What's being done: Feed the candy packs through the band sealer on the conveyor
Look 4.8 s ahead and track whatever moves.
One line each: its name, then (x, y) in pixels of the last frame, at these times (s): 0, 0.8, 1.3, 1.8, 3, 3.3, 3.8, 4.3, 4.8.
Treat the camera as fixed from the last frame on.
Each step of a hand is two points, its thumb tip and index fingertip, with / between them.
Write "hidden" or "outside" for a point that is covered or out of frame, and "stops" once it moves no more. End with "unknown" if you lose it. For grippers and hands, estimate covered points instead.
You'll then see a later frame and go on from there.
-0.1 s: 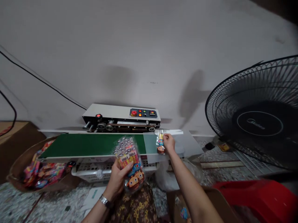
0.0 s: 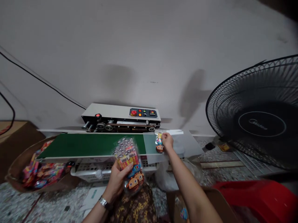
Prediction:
bunch of candy packs: (129, 165) (136, 157) (137, 155) (132, 157) (133, 157) (134, 157) (136, 159) (135, 158) (131, 159)
yellow cartoon candy pack: (159, 142) (124, 138) (124, 138) hidden hidden hidden hidden hidden hidden
yellow and pink cartoon candy pack: hidden hidden hidden (160, 140) (99, 141) (99, 141) hidden hidden hidden
pink cartoon candy pack: hidden hidden hidden hidden (160, 142) (156, 139) (130, 140) (90, 141) (90, 141)
pink cartoon candy pack: hidden hidden hidden hidden hidden hidden hidden (145, 149) (159, 140)
left hand: (132, 165)/(129, 157) (140, 156)/(135, 149) (139, 154)/(134, 147) (137, 155)/(131, 148) (136, 156)/(132, 149) (137, 157)/(133, 150) (139, 158)/(135, 148) (140, 156)/(135, 148) (135, 160)/(131, 152)
right hand: (163, 136)/(163, 135) (144, 152)/(146, 150) (148, 147)/(148, 146) (165, 134)/(165, 136) (165, 135)/(164, 136) (159, 133)/(158, 134) (144, 146)/(145, 147) (149, 144)/(149, 144) (162, 134)/(163, 134)

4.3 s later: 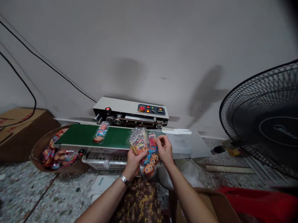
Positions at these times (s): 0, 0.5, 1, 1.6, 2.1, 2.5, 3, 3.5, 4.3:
bunch of candy packs: (142, 153) (139, 153) (140, 155) (141, 158) (140, 158) (138, 163) (135, 167) stops
pink cartoon candy pack: (153, 145) (166, 138) (144, 137) (104, 135) (104, 135) hidden hidden hidden hidden
yellow cartoon candy pack: hidden hidden hidden hidden (155, 139) (152, 144) hidden hidden hidden
left hand: (147, 151)/(143, 143) (143, 154)/(138, 146) (144, 155)/(140, 146) (144, 160)/(142, 148) (144, 159)/(141, 148) (140, 167)/(142, 154) (135, 173)/(140, 160) (136, 170)/(140, 158) (139, 165)/(139, 156)
right hand: (157, 140)/(156, 141) (170, 131)/(170, 132) (153, 135)/(153, 135) (151, 138)/(150, 138) (158, 136)/(157, 135) (155, 142)/(155, 141) (151, 145)/(147, 135) (152, 144)/(148, 138) unknown

